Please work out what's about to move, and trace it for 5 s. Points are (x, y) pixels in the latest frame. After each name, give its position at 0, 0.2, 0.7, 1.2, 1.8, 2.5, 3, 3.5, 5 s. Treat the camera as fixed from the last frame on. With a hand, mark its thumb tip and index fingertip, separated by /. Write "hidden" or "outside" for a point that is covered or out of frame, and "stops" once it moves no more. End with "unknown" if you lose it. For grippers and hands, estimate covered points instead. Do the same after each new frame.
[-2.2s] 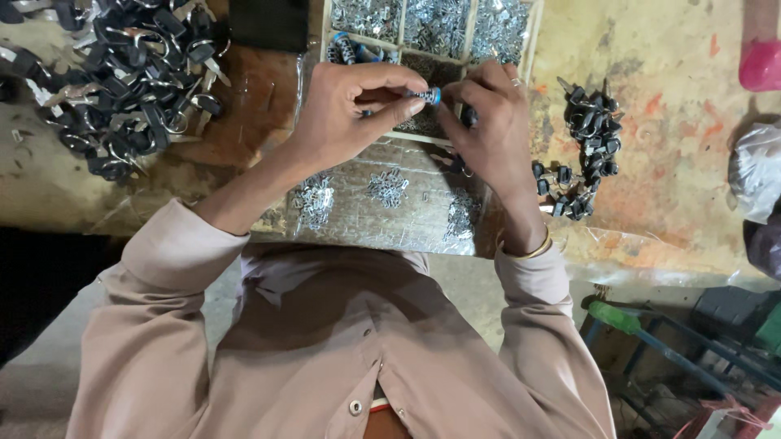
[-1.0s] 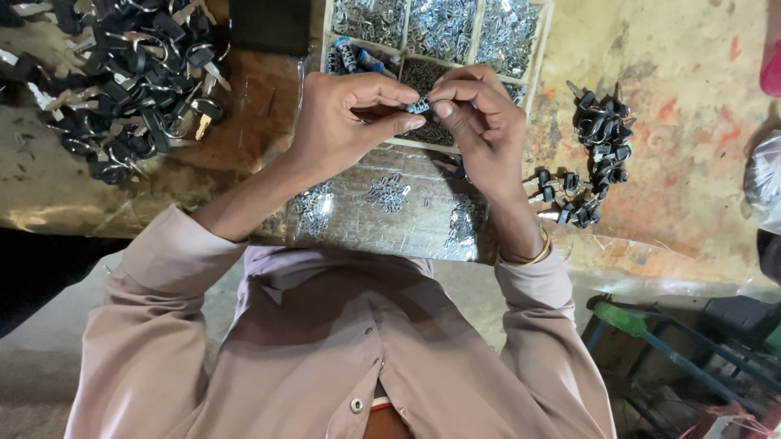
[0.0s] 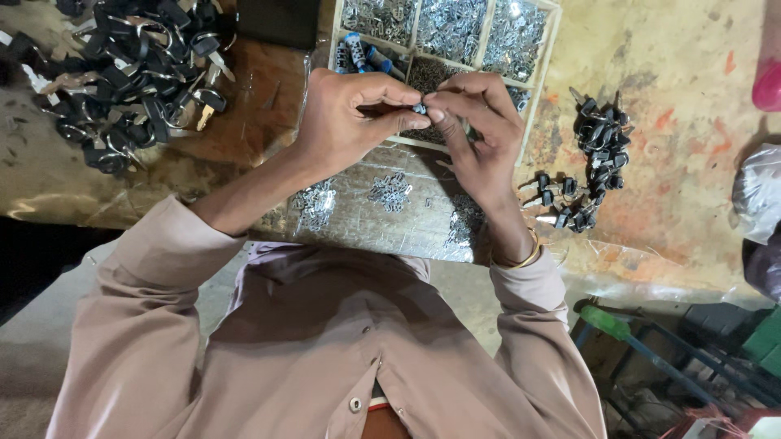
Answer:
right hand: (432, 110)/(435, 96) (441, 108)/(442, 96) (435, 112)/(440, 102) (444, 107)/(444, 98) (435, 111)/(437, 99) (450, 98)/(458, 94) (438, 112)/(440, 99) (445, 113)/(444, 92) (441, 120)/(432, 106)

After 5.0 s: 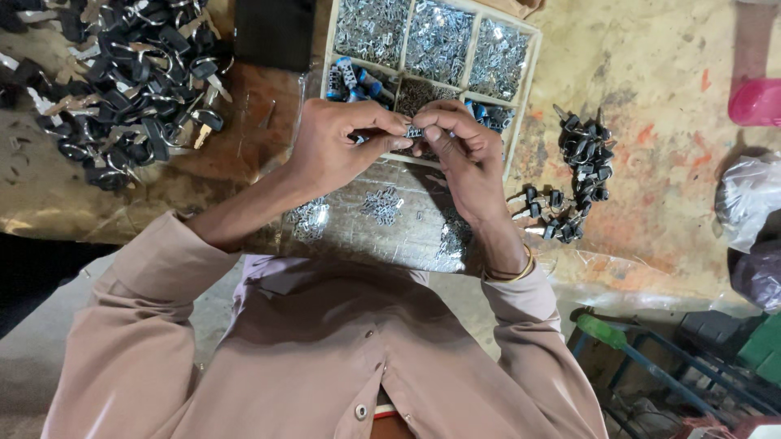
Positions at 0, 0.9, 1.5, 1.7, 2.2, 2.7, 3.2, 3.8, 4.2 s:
grey lock cylinder with blue end: (414, 132) (400, 159) (361, 273) (360, 269) (363, 261) (368, 257) stops
left hand: (400, 136)/(400, 124) (383, 171)/(379, 159) (354, 281)/(352, 264) (354, 276)/(353, 261) (355, 271)/(353, 255) (361, 267)/(358, 252) stops
right hand: (428, 135)/(419, 122) (441, 202)/(454, 184) (406, 258)/(439, 225) (406, 265)/(439, 228) (409, 276)/(433, 240) (397, 273)/(402, 265) (384, 268)/(399, 252) (410, 278)/(411, 268) (382, 265)/(392, 256)

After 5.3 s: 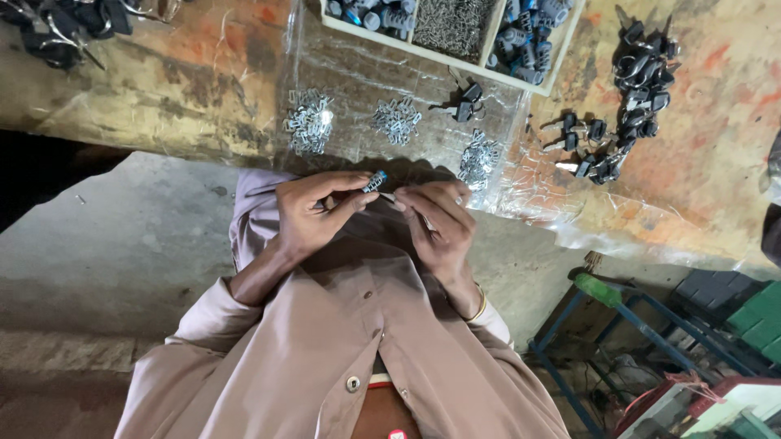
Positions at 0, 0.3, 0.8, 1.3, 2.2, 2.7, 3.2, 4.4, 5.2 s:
grey lock cylinder with blue end: (375, 182) (378, 182) (374, 181) (372, 179) (361, 178) (359, 178) (341, 176) (352, 172) (358, 169)
left hand: (367, 196)/(363, 179) (368, 195)/(366, 176) (364, 195)/(362, 177) (363, 194)/(358, 178) (352, 192)/(347, 175) (352, 193)/(346, 175) (337, 190)/(326, 174) (346, 187)/(337, 171) (343, 189)/(343, 171)
right hand: (400, 205)/(402, 197) (389, 193)/(399, 182) (410, 174)/(422, 147) (407, 207)/(402, 197) (385, 180)/(401, 157) (385, 202)/(414, 165) (352, 191)/(361, 149) (396, 178)/(394, 169) (363, 188)/(371, 163)

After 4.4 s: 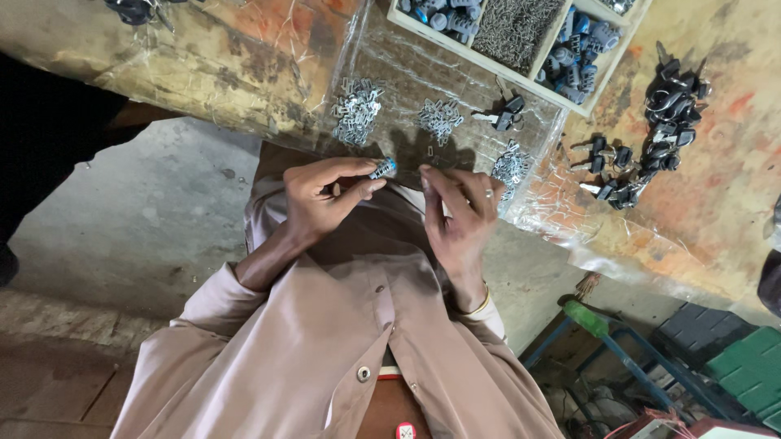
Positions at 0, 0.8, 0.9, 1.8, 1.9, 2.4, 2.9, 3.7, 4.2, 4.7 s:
grey lock cylinder with blue end: (383, 169) (391, 167) (388, 170) (378, 169) (380, 169) (371, 164) (370, 165) (390, 170) (392, 171) (402, 196)
left hand: (375, 183)/(369, 166) (371, 184)/(375, 167) (369, 186)/(376, 170) (371, 184)/(364, 166) (374, 184)/(367, 166) (366, 178)/(355, 160) (366, 179)/(357, 160) (382, 185)/(376, 166) (378, 184)/(379, 169) (399, 206)/(401, 190)
right hand: (426, 181)/(427, 171) (393, 186)/(407, 162) (390, 187)/(401, 169) (409, 187)/(410, 179) (416, 181)/(419, 175) (359, 192)/(358, 176) (356, 181)/(353, 168) (406, 193)/(414, 184) (396, 187)/(415, 177) (432, 175)/(441, 158)

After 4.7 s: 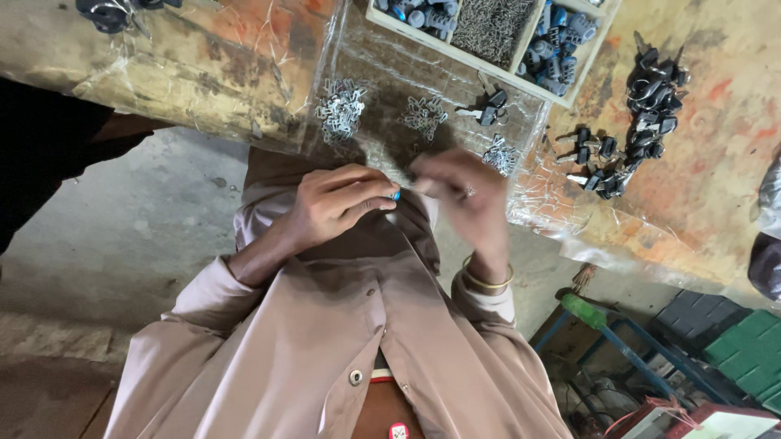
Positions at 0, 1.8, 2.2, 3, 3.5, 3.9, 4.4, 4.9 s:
grey lock cylinder with blue end: hidden hidden hidden hidden (482, 2) outside outside outside
black-headed keys on a ring: (491, 107) outside hidden hidden hidden hidden hidden hidden
black-headed keys on a ring: (582, 145) (582, 145) (582, 145) (618, 123) (608, 134) (508, 109) (495, 102) (495, 102)
black-headed keys on a ring: (592, 182) hidden (595, 173) (563, 128) (576, 156) stops
left hand: (390, 205)/(391, 188) (399, 185)/(394, 160) (397, 191)/(403, 168) (508, 47)/(518, 46) (470, 9)/outside outside (475, 10)/outside (472, 11)/outside
right hand: (422, 172)/(430, 154) outside (580, 163)/(601, 143) (560, 142)/(582, 119) (612, 147)/(599, 156) (486, 116)/(511, 99) (504, 44)/(517, 31) outside

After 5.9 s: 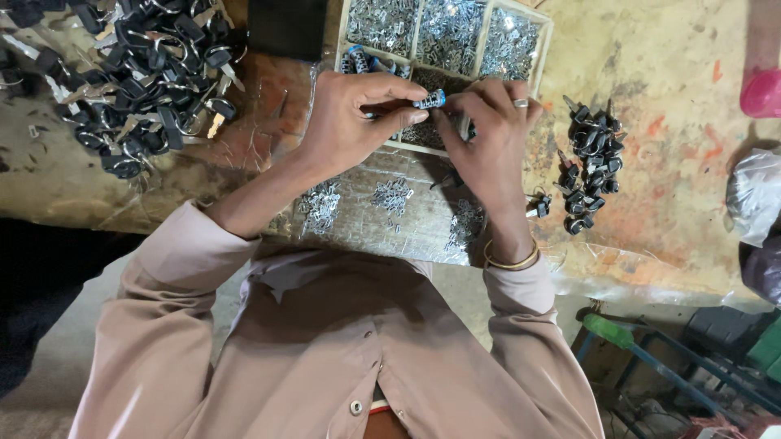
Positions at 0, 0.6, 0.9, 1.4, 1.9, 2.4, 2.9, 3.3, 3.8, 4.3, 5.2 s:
grey lock cylinder with blue end: (430, 100) (423, 110) (420, 114) (430, 104) (422, 115) (432, 115) (427, 114) (432, 109) (430, 113) (433, 115) (430, 106)
left hand: (421, 114)/(423, 91) (419, 120)/(420, 96) (420, 122)/(420, 101) (420, 118)/(422, 94) (423, 125)/(420, 104) (423, 122)/(428, 102) (421, 120)/(421, 104) (417, 116)/(415, 100) (417, 118)/(416, 105) (419, 121)/(417, 108) (417, 112)/(415, 99)
right hand: (436, 115)/(447, 110) (437, 115)/(438, 103) (434, 116)/(435, 106) (445, 113)/(454, 108) (437, 114)/(435, 106) (448, 108)/(445, 100) (435, 113)/(432, 102) (441, 115)/(445, 107) (442, 108)/(444, 103) (450, 107)/(455, 87) (473, 136)/(476, 117)

